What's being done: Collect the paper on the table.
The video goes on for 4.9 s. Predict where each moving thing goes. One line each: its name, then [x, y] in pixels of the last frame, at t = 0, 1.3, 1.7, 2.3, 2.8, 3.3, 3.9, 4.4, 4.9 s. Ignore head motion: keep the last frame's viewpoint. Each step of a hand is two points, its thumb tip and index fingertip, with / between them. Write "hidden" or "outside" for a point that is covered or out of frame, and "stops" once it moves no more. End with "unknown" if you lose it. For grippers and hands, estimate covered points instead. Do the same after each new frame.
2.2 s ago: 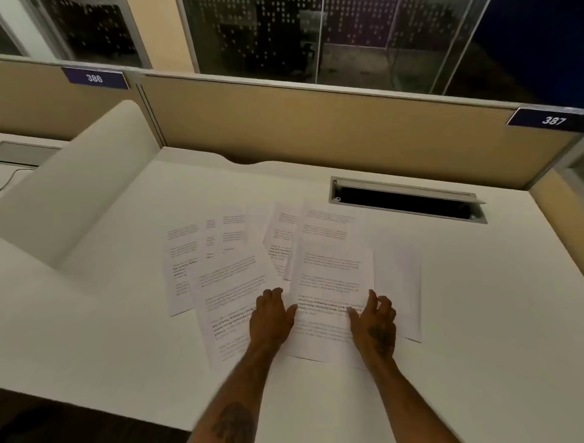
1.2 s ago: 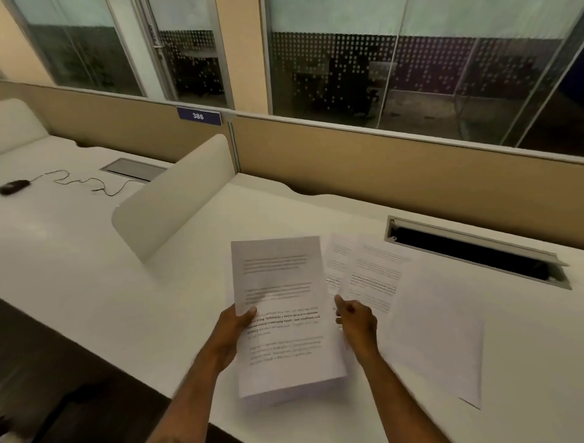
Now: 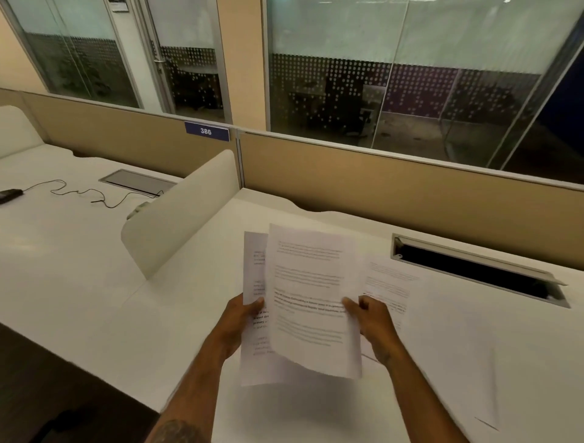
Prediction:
printed paper sheets: [265, 315] [318, 304] [317, 300] [314, 302] [307, 296] [303, 289] [302, 279] [293, 273] [310, 287]
printed paper sheet: [447, 352] [454, 351] [486, 306] [438, 349] [434, 350] [414, 303] [393, 296] [364, 267] hidden
left hand: [267, 300]/[273, 298] [299, 299]/[297, 292] [296, 295]/[295, 288] [295, 298]/[294, 291] [288, 292]/[287, 286] [284, 285]/[284, 280] [283, 274]/[283, 271] [292, 268]/[289, 262] [291, 282]/[288, 280]
right hand: [345, 300]/[348, 312] [444, 392]/[481, 414] [505, 319]/[516, 310] [442, 348]/[447, 360] [442, 368]/[481, 370] [431, 312]/[438, 316] [409, 302]/[417, 306] [395, 270]/[391, 271] [341, 287]/[355, 272]

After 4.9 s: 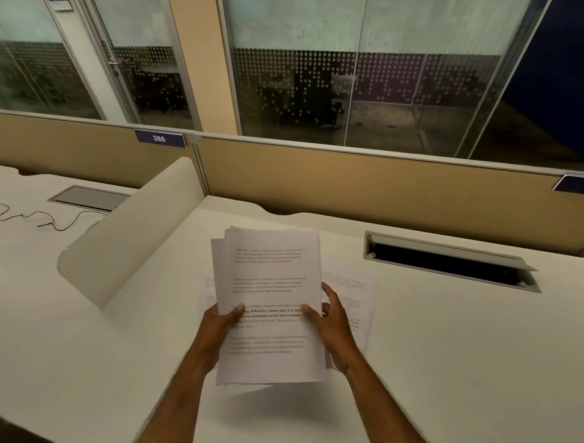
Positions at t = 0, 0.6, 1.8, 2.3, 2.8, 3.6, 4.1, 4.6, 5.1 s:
printed paper sheets: [271, 307] [233, 305] [241, 291] [203, 292] [195, 288] [197, 293] [185, 295] [184, 293] [185, 289]
printed paper sheet: [347, 306] [328, 313] [235, 278] hidden hidden hidden hidden hidden hidden
printed paper sheet: hidden hidden [323, 289] [316, 304] [334, 284] [338, 317] [327, 302] [288, 304] [302, 270]
printed paper sheet: hidden hidden hidden [256, 294] [256, 294] [256, 294] [256, 294] [263, 280] [270, 267]
left hand: [248, 304]/[248, 300] [208, 304]/[211, 299] [195, 279]/[219, 285] [181, 300]/[181, 293] [172, 296]/[175, 288] [171, 302]/[174, 293] [159, 303]/[162, 296] [163, 302]/[164, 295] [163, 296]/[164, 291]
right hand: [304, 304]/[320, 284] [347, 341]/[364, 345] [282, 289]/[289, 289] [335, 331]/[358, 334] [354, 285]/[363, 286] [348, 309]/[358, 309] [334, 299]/[344, 301] [298, 309]/[322, 301] [316, 268]/[326, 261]

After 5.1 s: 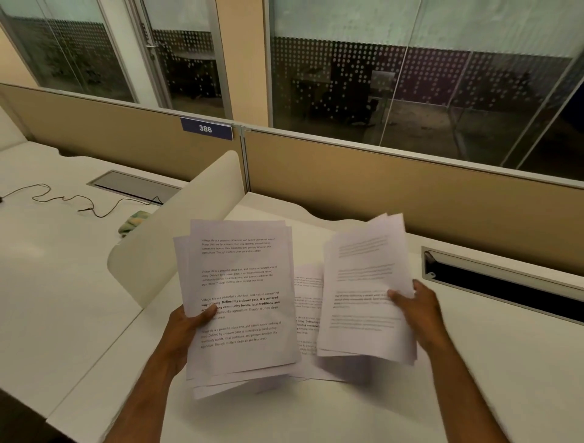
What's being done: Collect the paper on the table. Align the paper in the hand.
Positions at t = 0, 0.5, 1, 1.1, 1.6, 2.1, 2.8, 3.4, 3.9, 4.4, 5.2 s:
printed paper sheets: [242, 301] [280, 307] [243, 337] [223, 336] [187, 326] [180, 326] [231, 301] [364, 332] [431, 318] [452, 355] [450, 355]
printed paper sheet: [367, 290] [296, 303] hidden hidden hidden hidden hidden hidden hidden hidden hidden
printed paper sheet: [312, 322] [312, 322] [312, 322] [324, 330] [313, 315] [272, 332] [329, 278] hidden hidden hidden hidden
printed paper sheet: hidden hidden hidden hidden [274, 328] [294, 312] [335, 278] hidden hidden hidden hidden
left hand: [222, 309]/[219, 302] [245, 306]/[247, 298] [223, 345]/[219, 329] [202, 344]/[201, 329] [165, 337]/[170, 320] [156, 331]/[158, 321] [211, 304]/[214, 292] [328, 313]/[338, 314] [398, 328]/[393, 325] [419, 293]/[403, 310] [408, 307]/[408, 308]
right hand: [388, 292]/[396, 283] [325, 303]/[327, 287] [319, 304]/[326, 301] [337, 314]/[353, 315] [337, 319]/[343, 321] [303, 333]/[327, 318] [373, 284]/[368, 274] [392, 346]/[399, 314] [477, 337]/[474, 324] [534, 312]/[486, 325] [512, 326]/[490, 319]

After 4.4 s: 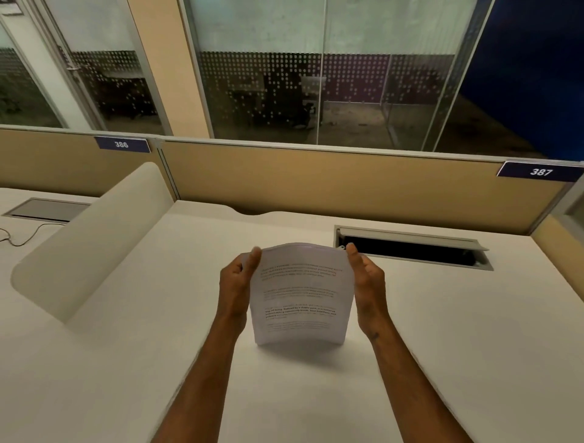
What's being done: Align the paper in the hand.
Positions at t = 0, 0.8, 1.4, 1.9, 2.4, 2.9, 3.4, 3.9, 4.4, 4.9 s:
printed paper sheets: [301, 294] [307, 296] [294, 276] [320, 285] [318, 297] [316, 307] [319, 305] [319, 306] [314, 280] [298, 286]
left hand: [262, 248]/[269, 268] [271, 264]/[277, 267] [243, 252]/[247, 252] [247, 278]/[249, 273] [264, 281]/[271, 280] [251, 271]/[261, 292] [266, 284]/[267, 286] [260, 291]/[269, 291] [314, 243]/[319, 234] [253, 261]/[261, 259]
right hand: [350, 248]/[335, 269] [345, 263]/[337, 263] [347, 301]/[345, 297] [369, 287]/[362, 281] [373, 289]/[368, 283] [374, 282]/[362, 287] [364, 289]/[363, 288] [374, 293]/[370, 291] [329, 238]/[324, 229] [347, 248]/[337, 245]

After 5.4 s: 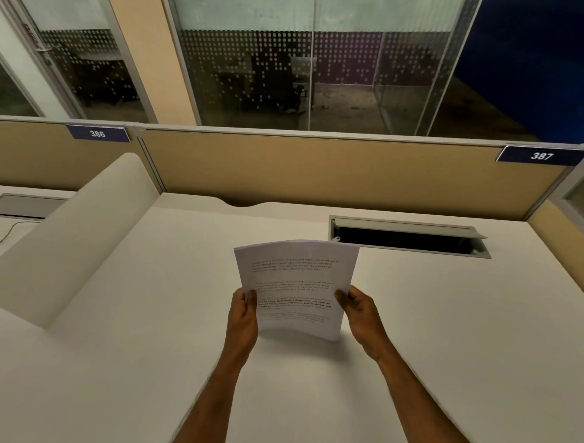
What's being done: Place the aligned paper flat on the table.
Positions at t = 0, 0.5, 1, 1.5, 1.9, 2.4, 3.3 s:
printed paper sheets: [297, 288] [298, 269] [290, 238] stops
left hand: [252, 291]/[260, 290] [255, 301]/[262, 311] [255, 250]/[260, 259] [258, 249]/[260, 257] [260, 247]/[260, 254] [253, 262]/[258, 261] [253, 261]/[257, 264]
right hand: [336, 290]/[329, 284] [332, 303]/[325, 309] [320, 254]/[314, 261] [317, 251]/[314, 261] [320, 267]/[318, 274] stops

